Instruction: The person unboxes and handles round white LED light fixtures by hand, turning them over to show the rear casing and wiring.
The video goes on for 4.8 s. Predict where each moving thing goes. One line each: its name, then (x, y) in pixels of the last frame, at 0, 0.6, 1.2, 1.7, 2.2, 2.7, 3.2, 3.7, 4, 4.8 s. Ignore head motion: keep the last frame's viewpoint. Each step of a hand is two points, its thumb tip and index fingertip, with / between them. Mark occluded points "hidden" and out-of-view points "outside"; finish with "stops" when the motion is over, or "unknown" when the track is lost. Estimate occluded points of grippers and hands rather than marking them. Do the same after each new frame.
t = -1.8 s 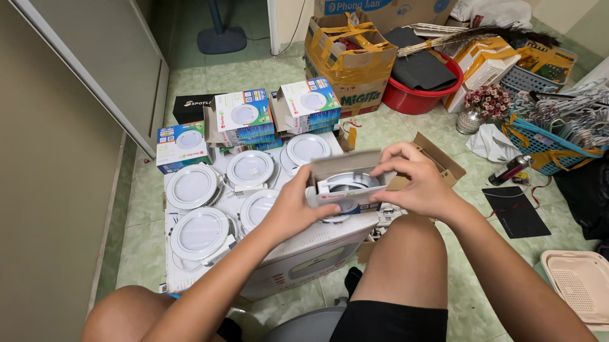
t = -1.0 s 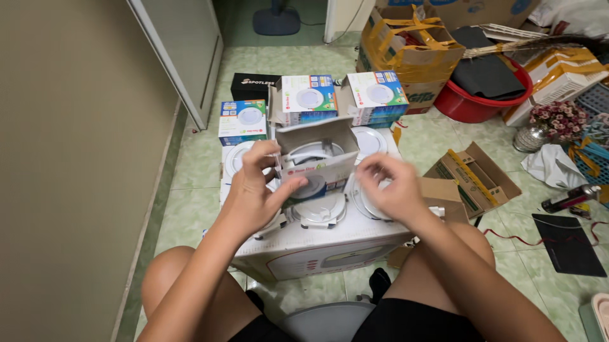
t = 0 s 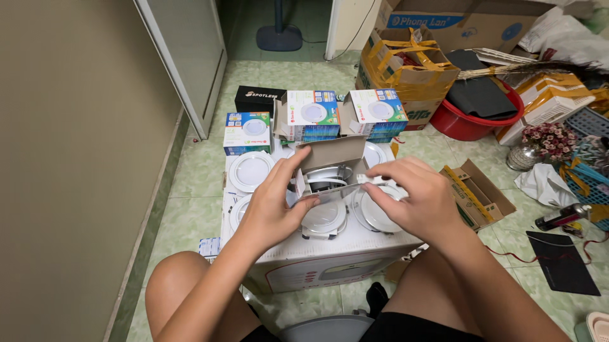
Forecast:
white and blue LED light box with a fixture inside: (331, 176) (335, 183) (341, 189) (346, 197) (354, 208) (354, 212) (350, 210) (350, 213) (347, 211) (337, 207)
left hand: (317, 202)/(309, 149) (320, 196)/(299, 153) (323, 191)/(323, 171) (329, 191)/(302, 168) (324, 176)/(331, 166) (324, 176)/(336, 172) (326, 171)/(329, 173) (332, 172)/(336, 176) (318, 165)/(326, 169) (341, 188)/(329, 172)
right hand: (367, 182)/(366, 174) (364, 197)/(370, 155) (396, 157)/(378, 143) (383, 160)/(368, 159) (381, 173)/(375, 171) (380, 179)/(375, 176) (389, 169)/(380, 160) (389, 176)/(382, 168) (369, 205)/(377, 168) (349, 202)/(346, 160)

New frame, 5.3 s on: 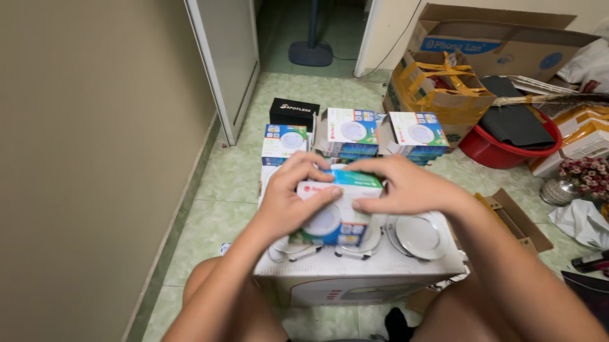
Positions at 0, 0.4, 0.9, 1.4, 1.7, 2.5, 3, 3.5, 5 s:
white and blue LED light box with a fixture inside: (336, 208) (273, 131) (282, 135) stops
left hand: (337, 190)/(331, 179) (268, 127)/(247, 107) (265, 151)/(265, 133) (267, 158)/(263, 134) (271, 144)/(268, 127) (349, 170)/(346, 165) (325, 176)/(321, 177) (335, 189)/(331, 187) (390, 218)/(397, 204)
right hand: (355, 210)/(340, 179) (289, 147)/(277, 119) (291, 155)/(275, 140) (289, 156)/(277, 142) (269, 218)/(266, 198) (423, 175)/(416, 162) (385, 188)/(378, 178) (432, 208)/(435, 200) (430, 238)/(426, 212)

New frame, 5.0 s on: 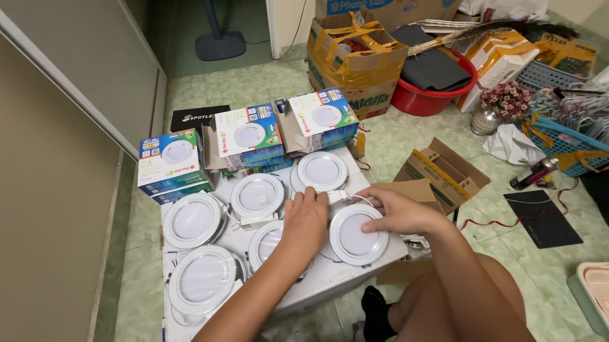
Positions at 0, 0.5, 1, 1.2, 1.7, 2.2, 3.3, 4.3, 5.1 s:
round white LED light fixture with wired driver: (359, 234) (366, 195) (338, 196) (327, 197) (327, 214) (340, 198) (331, 239) (317, 215) (287, 205)
left hand: (318, 221)/(322, 201) (333, 183)/(331, 165) (303, 196)/(305, 169) (322, 202)/(295, 166) (313, 184)/(312, 161) (308, 219)/(312, 202) (321, 229)/(316, 226) (296, 226)/(302, 211) (262, 195)/(261, 171)
right hand: (363, 230)/(356, 199) (372, 186)/(361, 172) (351, 188)/(344, 162) (341, 188)/(336, 158) (331, 212)/(327, 170) (354, 192)/(350, 156) (344, 227)/(323, 191) (335, 206)/(326, 171) (318, 200)/(313, 167)

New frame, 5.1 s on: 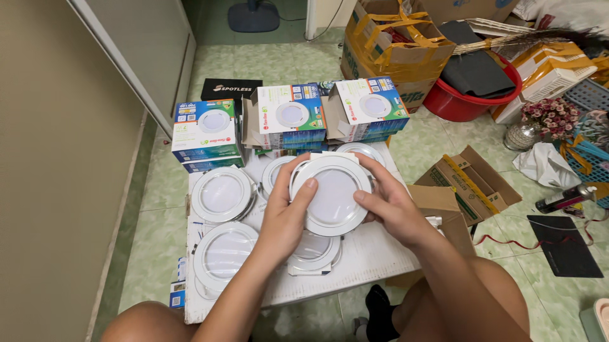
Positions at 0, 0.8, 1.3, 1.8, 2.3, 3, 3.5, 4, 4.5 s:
round white LED light fixture with wired driver: (332, 195) (333, 184) (341, 180) (334, 182) (329, 182) (322, 196) (327, 196) (346, 184) (351, 188)
left hand: (311, 180)/(308, 155) (289, 178)/(305, 153) (295, 177)/(305, 151) (295, 169)/(302, 161) (289, 172)/(303, 168) (288, 170)/(303, 163) (286, 170)/(302, 164) (325, 209)/(319, 160) (321, 199)/(326, 169)
right hand: (361, 193)/(358, 158) (376, 180)/(367, 155) (367, 177)/(353, 164) (367, 173)/(342, 178) (357, 206)/(364, 168) (332, 243)/(365, 182) (343, 229)/(372, 186) (372, 192)/(374, 163) (369, 190)/(356, 164)

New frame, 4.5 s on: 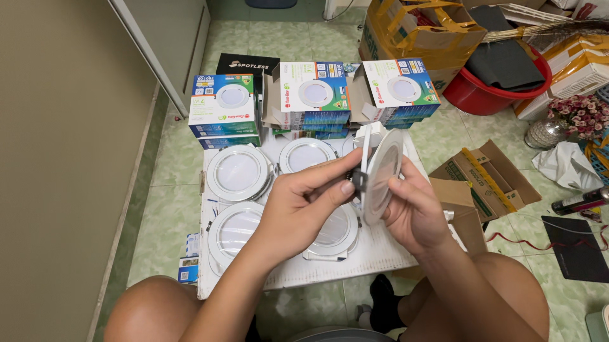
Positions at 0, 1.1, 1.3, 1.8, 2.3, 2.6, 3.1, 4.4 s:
round white LED light fixture with wired driver: (379, 176) (373, 173) (367, 185) (357, 180) (356, 161) (363, 159) (356, 169) (355, 159)
left hand: (350, 185)/(357, 153) (319, 151)/(331, 169) (321, 144)/(338, 164) (355, 214)/(336, 148) (380, 203)/(330, 133) (323, 161)/(312, 131) (320, 166)/(316, 145) (325, 167)/(310, 141)
right hand: (395, 179)/(382, 151) (399, 186)/(436, 160) (385, 194)/(428, 180) (388, 197)/(418, 204) (384, 185)/(370, 169) (402, 176)/(381, 170) (397, 179)/(394, 152) (384, 193)/(415, 146)

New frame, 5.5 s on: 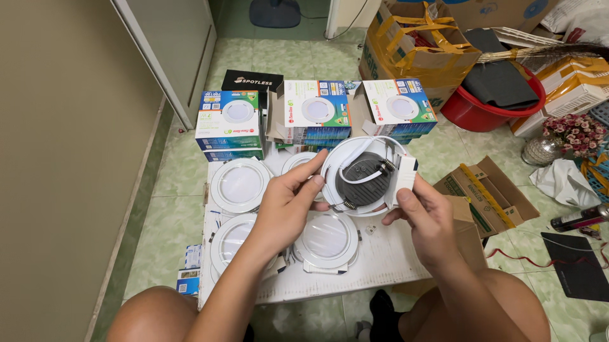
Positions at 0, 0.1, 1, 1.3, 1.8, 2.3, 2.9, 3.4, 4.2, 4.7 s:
round white LED light fixture with wired driver: (364, 176) (363, 178) (349, 182) (346, 184) (351, 185) (350, 175) (340, 188) (324, 179) (314, 189) (307, 191)
left hand: (319, 180)/(324, 152) (323, 179)/(326, 152) (313, 164)/(315, 156) (302, 166)/(310, 163) (332, 171)/(328, 163) (325, 175)/(316, 158) (372, 240)/(301, 169) (344, 220)/(317, 166) (324, 235)/(313, 175) (326, 240)/(313, 190)
right hand: (402, 190)/(394, 170) (407, 186)/(388, 179) (401, 181)/(364, 194) (384, 197)/(364, 193) (344, 239)/(376, 206) (364, 215)/(379, 179) (346, 236)/(368, 195) (357, 261)/(355, 194) (316, 253)/(323, 208) (328, 255)/(321, 210)

